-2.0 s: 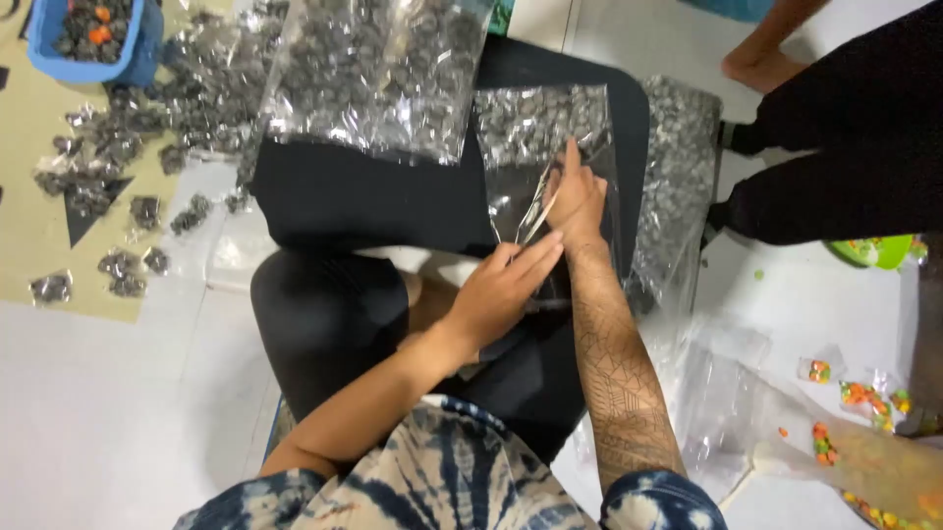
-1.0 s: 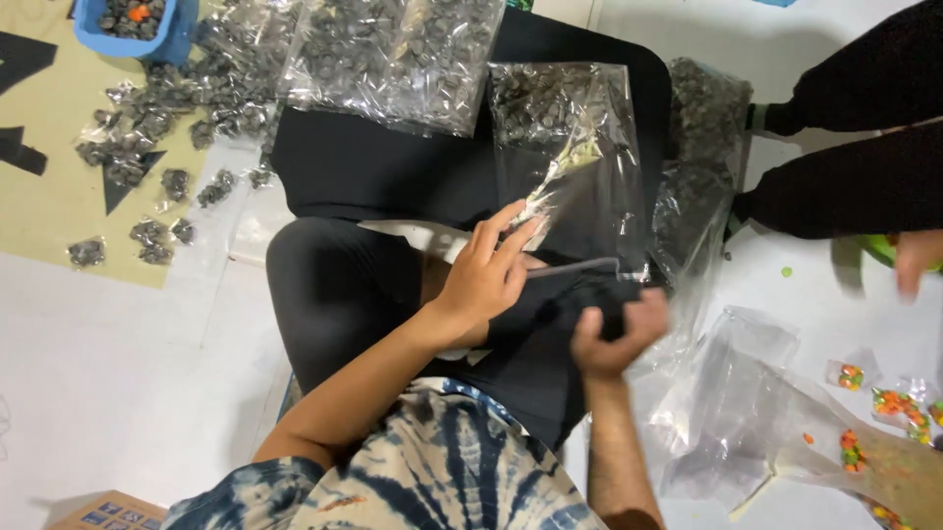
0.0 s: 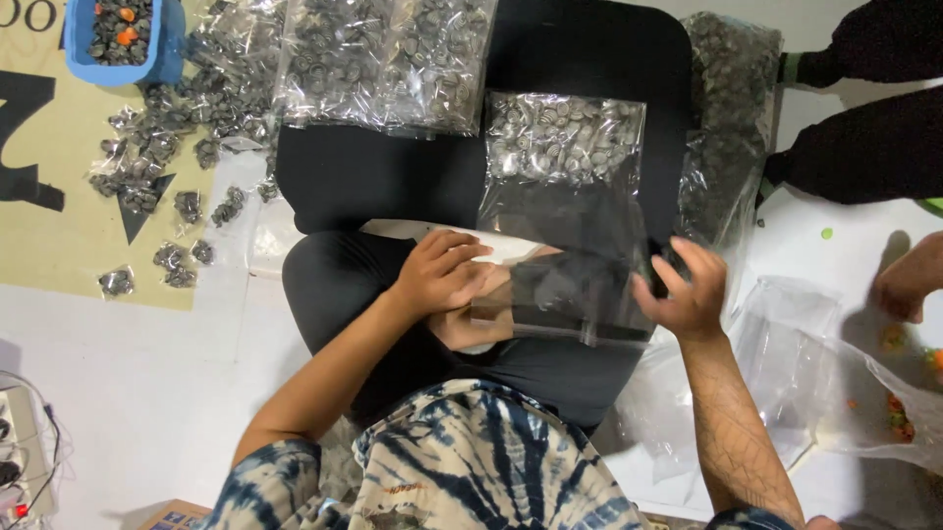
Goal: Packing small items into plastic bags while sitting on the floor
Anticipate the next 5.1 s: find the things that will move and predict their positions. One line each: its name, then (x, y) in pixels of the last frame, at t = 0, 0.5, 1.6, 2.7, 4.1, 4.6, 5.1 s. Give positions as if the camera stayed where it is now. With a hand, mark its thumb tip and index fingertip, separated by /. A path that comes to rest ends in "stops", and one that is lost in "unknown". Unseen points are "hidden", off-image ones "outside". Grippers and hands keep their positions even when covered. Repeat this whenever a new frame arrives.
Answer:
clear plastic bag filled with dark pieces: (563, 184) (561, 187) (560, 175) (567, 192) (565, 207) (574, 177) (522, 107)
left hand: (486, 271)/(488, 266) (485, 208)/(483, 207) (482, 172)/(484, 183) (495, 175)/(490, 168) (485, 223)/(503, 209) (504, 233)/(497, 196) (468, 209)/(475, 197)
right hand: (635, 273)/(653, 259) (618, 240)/(619, 234) (638, 168)/(629, 173) (635, 173)/(636, 167) (611, 257)/(618, 224) (647, 184)/(651, 196) outside

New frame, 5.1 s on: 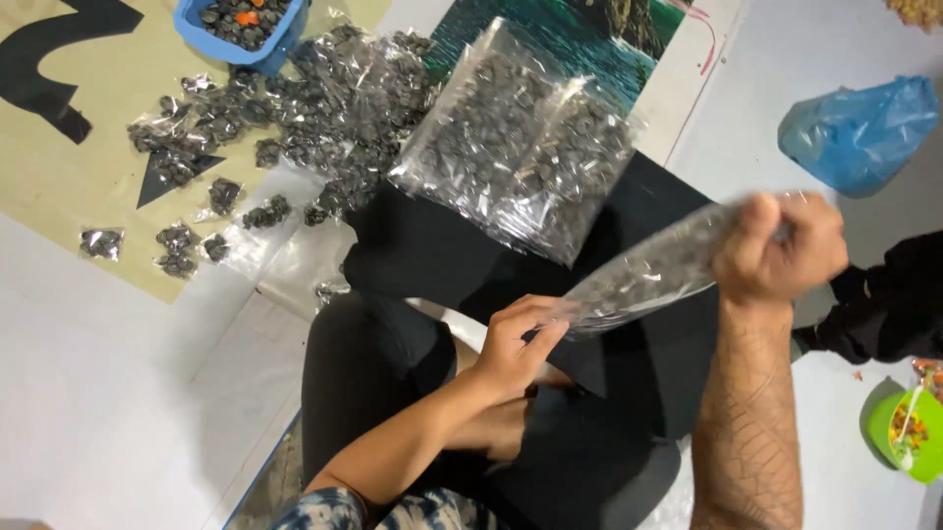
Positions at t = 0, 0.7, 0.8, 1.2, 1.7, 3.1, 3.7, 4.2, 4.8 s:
clear plastic bag filled with dark pieces: (656, 268) (478, 160) (477, 160) (483, 156) (481, 166) (484, 161) (480, 164) (517, 162) hidden
left hand: (563, 327)/(573, 319) (463, 279)/(459, 221) (471, 293)/(452, 224) (523, 242)/(515, 200) (510, 231)/(502, 200) (507, 227)/(502, 198) (502, 226)/(487, 186) (520, 271)/(513, 227) (554, 341)/(569, 324)
right hand: (767, 192)/(769, 208) (507, 60)/(529, 54) (514, 51)/(540, 62) (523, 88)/(544, 58) (488, 143)/(499, 83) (487, 142)/(495, 91) (505, 123)/(524, 73) (591, 505)/(628, 486) outside

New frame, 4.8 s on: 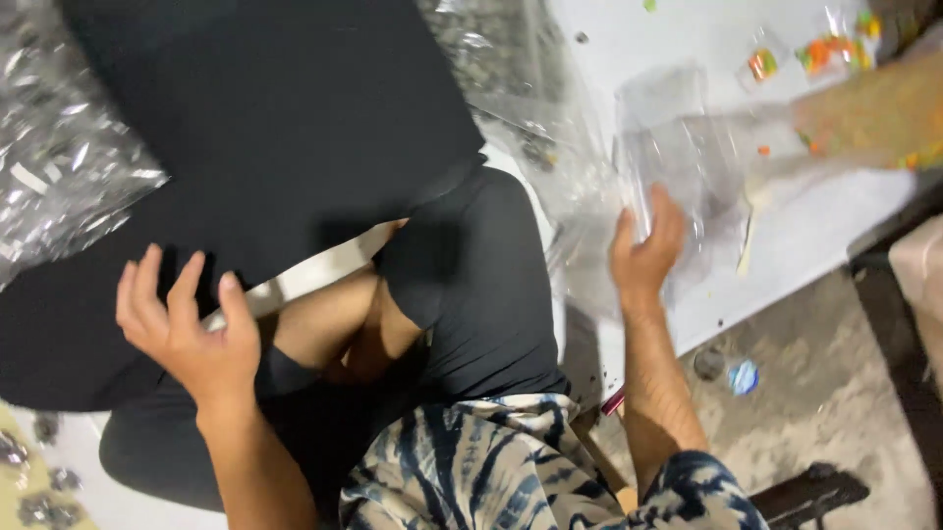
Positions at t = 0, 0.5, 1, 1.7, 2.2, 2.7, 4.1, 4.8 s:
empty clear plastic bag: (670, 184) (656, 178) (656, 190) (658, 195) (662, 191) (678, 176) hidden (379, 218)
left hand: (227, 280)/(204, 259) (252, 307)/(213, 284) (247, 308)/(211, 286) (246, 303)/(212, 281) (252, 298)/(219, 278) (246, 294)/(214, 271) (254, 305)/(208, 274) (270, 305)/(290, 238)
right hand: (628, 218)/(653, 190) (633, 201)/(645, 201) (636, 202)/(651, 206) (661, 241)/(666, 243) (674, 224)/(673, 227) (690, 212)/(686, 211) outside/(794, 94) (449, 333)/(420, 329)

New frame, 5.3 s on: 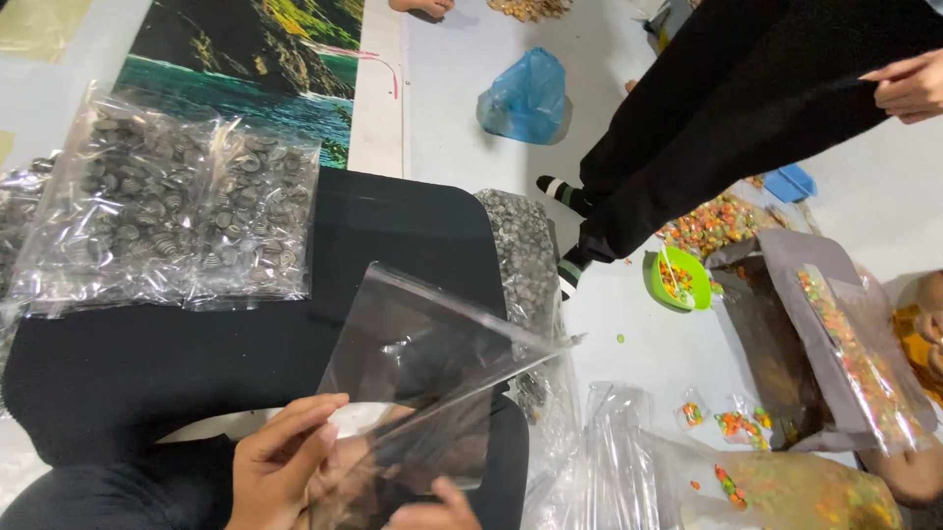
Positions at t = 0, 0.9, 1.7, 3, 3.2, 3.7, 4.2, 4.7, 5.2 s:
empty clear plastic bag: (427, 397) (384, 407) (401, 417) (416, 386) (394, 423) (367, 432) (414, 336) (557, 377) (552, 384)
left hand: (328, 443)/(336, 415) (291, 459)/(291, 411) (304, 479)/(301, 386) (284, 487)/(278, 426) (246, 488)/(256, 436) (206, 449)/(257, 386) (272, 344)/(288, 289) (389, 393)/(386, 339) (445, 460)/(455, 388)

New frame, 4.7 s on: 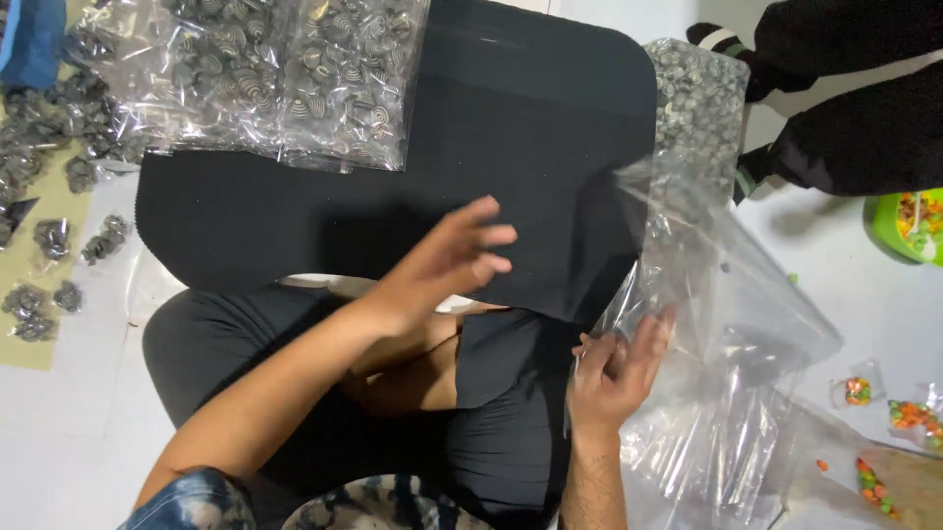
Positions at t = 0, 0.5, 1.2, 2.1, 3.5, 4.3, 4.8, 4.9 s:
empty clear plastic bag: (707, 302) (699, 314) (715, 291) (715, 306) (572, 213) (610, 195) (585, 177) (593, 179)
left hand: (481, 275)/(489, 208) (530, 374)/(563, 290) (535, 388)/(568, 297) (540, 393)/(573, 304) (494, 150)/(488, 96) (527, 259)/(547, 231) (546, 271)/(552, 204) (553, 287)/(554, 208)
right hand: (610, 337)/(659, 318) (554, 342)/(601, 305) (534, 349)/(543, 322) (540, 347)/(543, 326) (600, 347)/(629, 314) (594, 310)/(624, 284) (642, 309)/(684, 285) (642, 310)/(688, 284)

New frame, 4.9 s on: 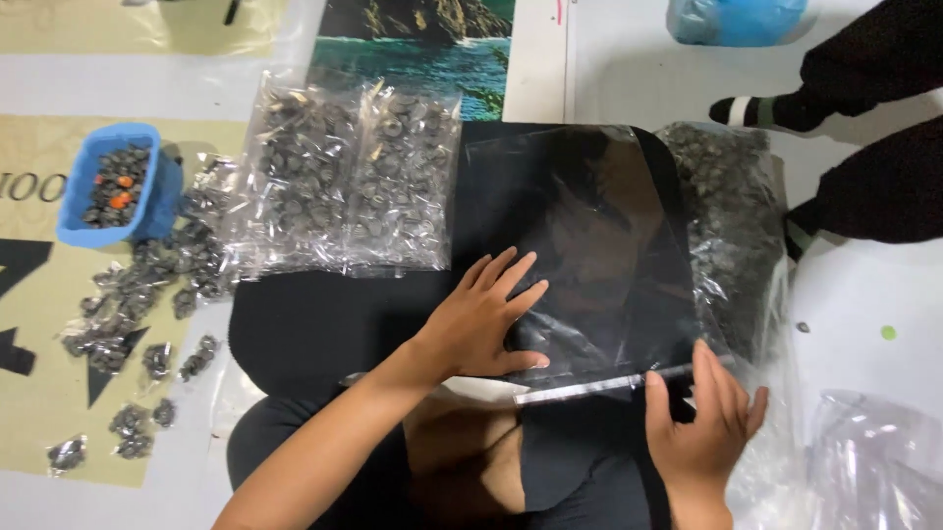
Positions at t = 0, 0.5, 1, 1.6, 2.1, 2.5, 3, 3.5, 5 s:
empty clear plastic bag: (578, 258) (571, 251) (563, 257) (574, 258) (548, 264) (530, 258) (554, 252) (551, 268) (556, 248)
left hand: (549, 363)/(543, 288) (543, 367)/(551, 351) (533, 344)/(539, 334) (529, 364)/(540, 354) (527, 388)/(535, 371) (528, 376)/(533, 354) (518, 386)/(509, 388) (490, 340)/(503, 311) (560, 367)/(557, 340)
right hand: (651, 379)/(694, 348) (634, 379)/(664, 356) (577, 394)/(592, 369) (558, 341)/(567, 307) (546, 320)/(559, 306) (525, 324)/(550, 248) (528, 306)/(585, 222) (515, 363)/(521, 308) (562, 360)/(563, 344)

